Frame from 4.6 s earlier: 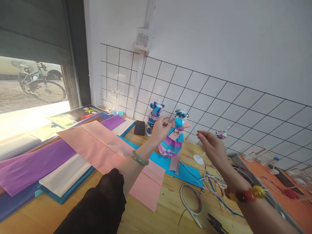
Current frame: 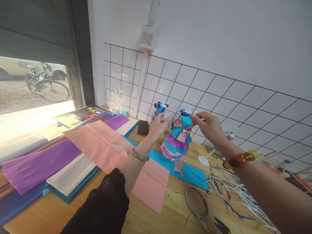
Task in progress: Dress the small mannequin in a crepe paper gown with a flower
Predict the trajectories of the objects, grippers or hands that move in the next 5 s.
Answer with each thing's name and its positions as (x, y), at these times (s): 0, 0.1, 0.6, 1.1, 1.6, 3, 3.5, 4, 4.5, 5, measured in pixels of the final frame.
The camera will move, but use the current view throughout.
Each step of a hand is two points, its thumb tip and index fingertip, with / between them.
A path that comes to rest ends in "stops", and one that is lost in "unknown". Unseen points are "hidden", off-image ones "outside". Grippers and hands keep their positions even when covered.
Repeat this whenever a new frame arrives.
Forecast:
small mannequin in a blue and purple crepe paper gown: (177, 140) (176, 140) (176, 144) (178, 146) (180, 148) (179, 147) (180, 147) (180, 146) (179, 145) (178, 145)
left hand: (170, 117)/(166, 113) (170, 117)/(166, 113) (172, 119)/(169, 115) (183, 133)/(182, 127) (185, 138)/(187, 138) (183, 139)/(184, 135) (185, 140)/(184, 134) (185, 140)/(184, 134) (183, 141)/(180, 137) unknown
right hand: (193, 115)/(191, 123) (191, 116)/(189, 123) (190, 121)/(185, 124) (193, 123)/(190, 120) (195, 125)/(192, 119) (195, 121)/(191, 119) (198, 122)/(193, 120) (196, 122)/(190, 120) (198, 121)/(193, 115) (213, 152)/(209, 146)

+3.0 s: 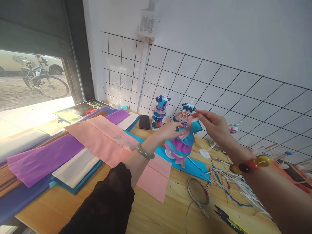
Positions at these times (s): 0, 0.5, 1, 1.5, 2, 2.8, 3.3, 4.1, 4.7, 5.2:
short pink crepe paper strip: (180, 162) (180, 162) (180, 162) (180, 162) (180, 162) (186, 162) (202, 157) (253, 193) (219, 182) (210, 185)
right hand: (199, 114)/(195, 112) (201, 115)/(197, 113) (200, 115)/(193, 113) (201, 114)/(197, 108) (215, 145)/(212, 139) (181, 163)/(182, 164) (210, 171)/(208, 174) (287, 194)/(280, 190) (227, 181)/(222, 179) (220, 184)/(219, 189)

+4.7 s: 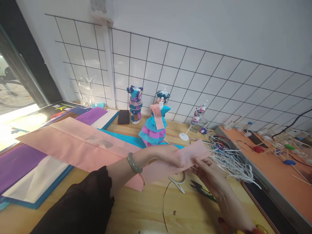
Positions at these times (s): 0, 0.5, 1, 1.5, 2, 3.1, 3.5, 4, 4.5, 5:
short pink crepe paper strip: (176, 161) (175, 166) (170, 165) (163, 161) (160, 165) (172, 151) (174, 149) (180, 161) (178, 172) (172, 171)
coil of white wire: (177, 177) (177, 177) (177, 177) (177, 177) (177, 177) (177, 177) (175, 171) (210, 172) (211, 175) (211, 175)
left hand: (185, 168)/(182, 165) (174, 175)/(177, 168) (162, 179)/(162, 169) (153, 169)/(155, 160) (154, 166)/(154, 162) (165, 154)/(167, 157) (168, 152)/(169, 153) (167, 163)/(172, 164) (169, 173)/(172, 173) (162, 178)/(162, 180)
right hand: (195, 158)/(192, 157) (191, 162)/(192, 166) (191, 162)/(190, 166) (189, 163)/(188, 165) (184, 165)/(184, 169) (180, 171)/(182, 155) (178, 181)/(172, 163) (204, 174)/(201, 168) (182, 180)/(176, 175) (180, 179)/(177, 184)

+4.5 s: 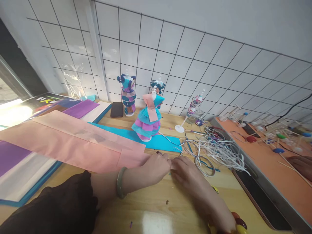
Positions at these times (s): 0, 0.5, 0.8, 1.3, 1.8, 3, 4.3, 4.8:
short pink crepe paper strip: (171, 165) (165, 164) (157, 164) (154, 163) (153, 163) (152, 160) (151, 170) (147, 160)
left hand: (163, 165)/(166, 165) (156, 170)/(156, 172) (147, 168)/(144, 172) (140, 167)/(138, 172) (140, 166)/(135, 169) (142, 165)/(137, 166) (146, 163)/(144, 166) (149, 156)/(144, 159)
right hand: (175, 171)/(170, 167) (173, 171)/(171, 175) (174, 172)/(172, 176) (174, 170)/(175, 176) (174, 169)/(175, 176) (170, 161)/(168, 156) (163, 170)/(157, 170) (171, 157)/(169, 154)

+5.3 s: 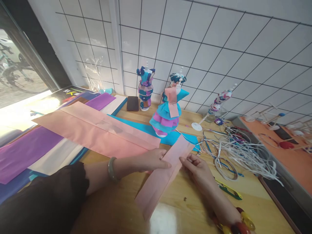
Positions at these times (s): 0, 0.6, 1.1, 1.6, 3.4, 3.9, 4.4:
short pink crepe paper strip: (165, 174) (176, 166) (177, 160) (174, 159) (177, 156) (177, 161) (178, 167)
left hand: (173, 169)/(176, 162) (179, 171)/(177, 168) (181, 172)/(184, 164) (182, 164)/(184, 157) unknown
right hand: (181, 158)/(179, 157) (184, 156)/(180, 155) (186, 153)/(184, 152) (185, 158)/(188, 142) (185, 178)/(176, 171) unknown

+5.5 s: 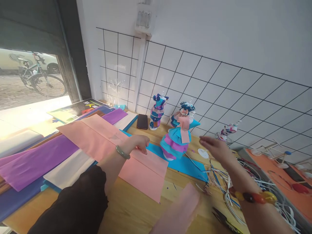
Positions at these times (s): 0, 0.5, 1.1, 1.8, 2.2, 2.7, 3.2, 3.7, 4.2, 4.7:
small mannequin in a blue and purple crepe paper gown: (177, 139) (177, 138) (194, 132) stops
long blue crepe paper strip: (163, 155) (163, 155) (163, 155) (163, 155) (163, 155) (163, 155) (160, 156) (155, 142) (146, 139) (148, 146)
left hand: (146, 154)/(148, 147) (147, 155)/(148, 147) (147, 156)/(148, 147) (147, 155)/(148, 147) (146, 155)/(148, 148) (147, 159)/(144, 155) (144, 146)/(145, 143) (138, 125)/(141, 126) (127, 115)/(127, 116) unknown
right hand: (199, 142)/(197, 141) (192, 109)/(195, 116) (210, 109)/(212, 116) (210, 111)/(211, 114) (210, 127)/(210, 125) (187, 171)/(183, 169) (177, 156)/(172, 153) (181, 156)/(179, 152) (185, 161)/(185, 166) (181, 168)/(179, 165)

